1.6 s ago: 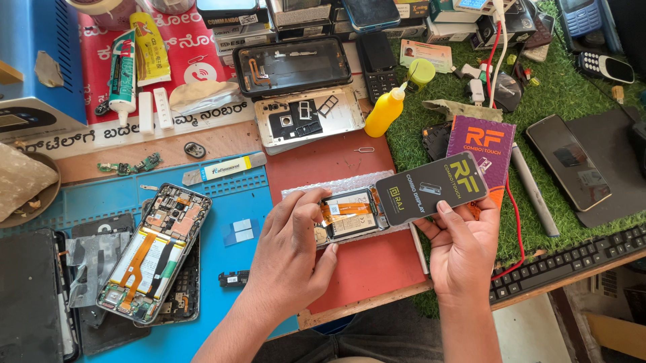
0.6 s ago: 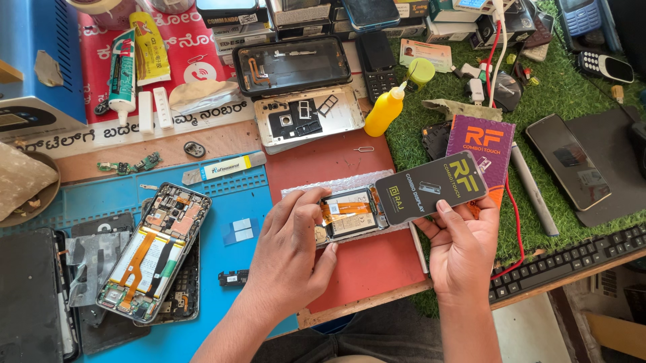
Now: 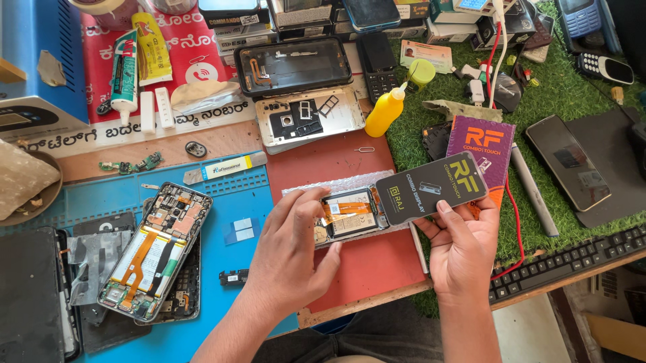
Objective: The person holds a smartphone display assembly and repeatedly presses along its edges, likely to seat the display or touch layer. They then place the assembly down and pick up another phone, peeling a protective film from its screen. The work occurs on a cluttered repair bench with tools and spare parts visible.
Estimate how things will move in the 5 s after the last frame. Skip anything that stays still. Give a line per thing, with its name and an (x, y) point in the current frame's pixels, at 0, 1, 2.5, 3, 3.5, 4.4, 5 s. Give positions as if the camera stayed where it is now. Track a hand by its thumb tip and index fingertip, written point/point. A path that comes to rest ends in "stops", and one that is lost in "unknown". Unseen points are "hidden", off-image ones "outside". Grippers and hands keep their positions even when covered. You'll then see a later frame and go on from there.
left hand: (331, 244)/(321, 213) (352, 243)/(317, 219) (352, 244)/(319, 206) (332, 248)/(323, 208) (326, 248)/(327, 207) (328, 245)/(325, 192) (329, 246)/(324, 195)

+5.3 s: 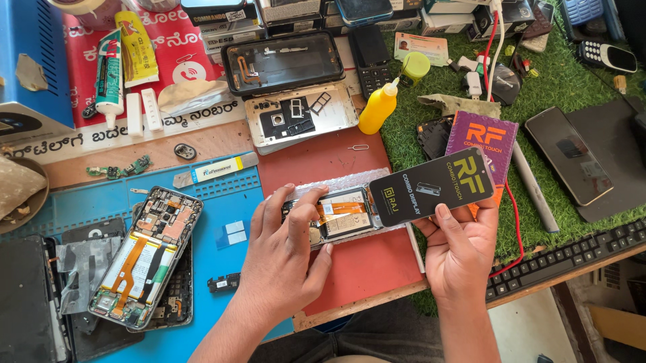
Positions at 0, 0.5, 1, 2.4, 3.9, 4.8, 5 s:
left hand: (322, 247)/(316, 209) (321, 247)/(316, 211) (321, 246)/(314, 214) (321, 247)/(315, 217) stops

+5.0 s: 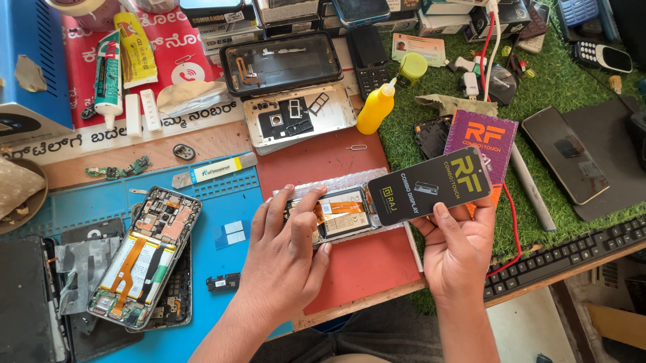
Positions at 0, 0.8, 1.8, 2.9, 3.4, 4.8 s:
smartphone display assembly with black RF-branded film: (429, 187) (429, 187) (433, 186) (394, 179) (393, 180) (386, 178)
left hand: (321, 244)/(315, 221) (320, 244)/(315, 222) (357, 255)/(340, 208) (379, 227)/(365, 134) (377, 228)/(363, 133) (378, 231)/(359, 134)
right hand: (442, 208)/(468, 184) (442, 209)/(468, 184) (444, 207)/(473, 181) (391, 213)/(384, 196) (384, 205)/(369, 189) (375, 203)/(360, 182)

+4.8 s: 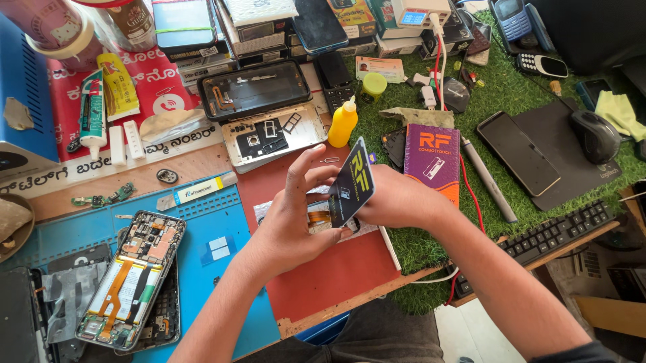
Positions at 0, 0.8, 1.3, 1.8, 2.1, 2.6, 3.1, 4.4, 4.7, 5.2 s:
smartphone display assembly with black RF-branded film: (351, 184) (340, 177) (280, 158) (323, 163) (367, 179) (399, 194) stops
left hand: (351, 233)/(321, 146) (344, 231)/(307, 138) (301, 226)/(285, 137) (326, 231)/(311, 145) (350, 231)/(330, 151) (368, 247)/(346, 150) (348, 232)/(331, 145) (346, 209)/(335, 150) (348, 207)/(335, 148) (344, 196)/(329, 144)
right hand: (348, 209)/(333, 191) (348, 198)/(341, 187) (336, 204)/(325, 187) (347, 215)/(343, 195) (350, 255)/(357, 192) (401, 203)/(398, 190) (413, 198)/(408, 187) stops

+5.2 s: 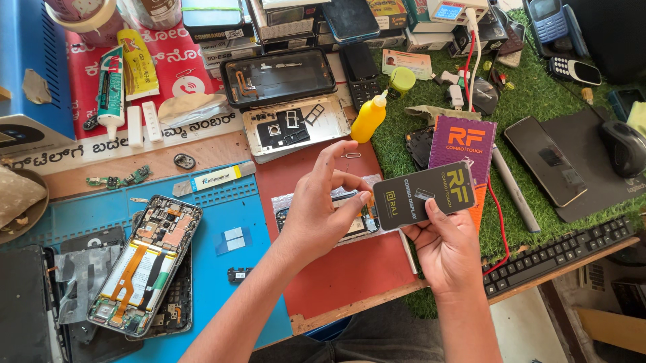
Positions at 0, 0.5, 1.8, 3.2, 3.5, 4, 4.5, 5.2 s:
smartphone display assembly with black RF-branded film: (424, 196) (423, 196) (424, 196) (421, 196) (421, 196) (421, 197) (422, 197) (483, 263)
left hand: (367, 194)/(356, 140) (366, 190)/(354, 143) (367, 190)/(353, 146) (298, 218)/(297, 207) (297, 220)/(297, 207) (291, 232)/(298, 214) (291, 222)/(298, 214) (360, 263)/(382, 256)
right hand: (433, 200)/(428, 188) (433, 201)/(428, 189) (433, 201)/(428, 189) (432, 203)/(427, 192) (431, 204)/(428, 191) (431, 204)/(426, 191) (433, 204)/(427, 191) (478, 262)/(469, 253)

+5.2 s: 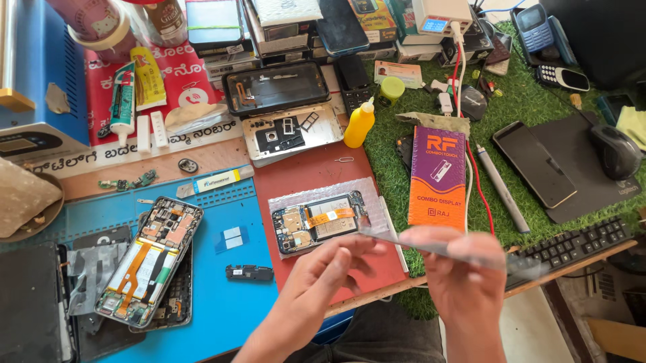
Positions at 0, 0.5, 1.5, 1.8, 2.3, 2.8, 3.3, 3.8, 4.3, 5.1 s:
smartphone display assembly with black RF-branded film: (464, 256) (371, 304) (365, 334) (366, 333) (371, 327) (369, 321) (371, 325) (371, 322) (371, 324) (373, 327)
left hand: (348, 256)/(371, 252) (352, 283)/(358, 251) (364, 320)/(364, 278) (364, 321)/(365, 277) (363, 315)/(366, 273) (356, 310)/(361, 261) (365, 312)/(366, 269) (360, 315)/(360, 260) (359, 303)/(361, 263) (355, 307)/(358, 260)
right hand: (460, 254)/(451, 247) (390, 347)/(379, 317) (371, 294)/(359, 268) (370, 293)/(367, 279) (370, 301)/(359, 292) (360, 325)/(352, 300) (405, 311)/(414, 262) (384, 322)/(368, 299) (365, 313)/(367, 295) (380, 305)/(386, 262)

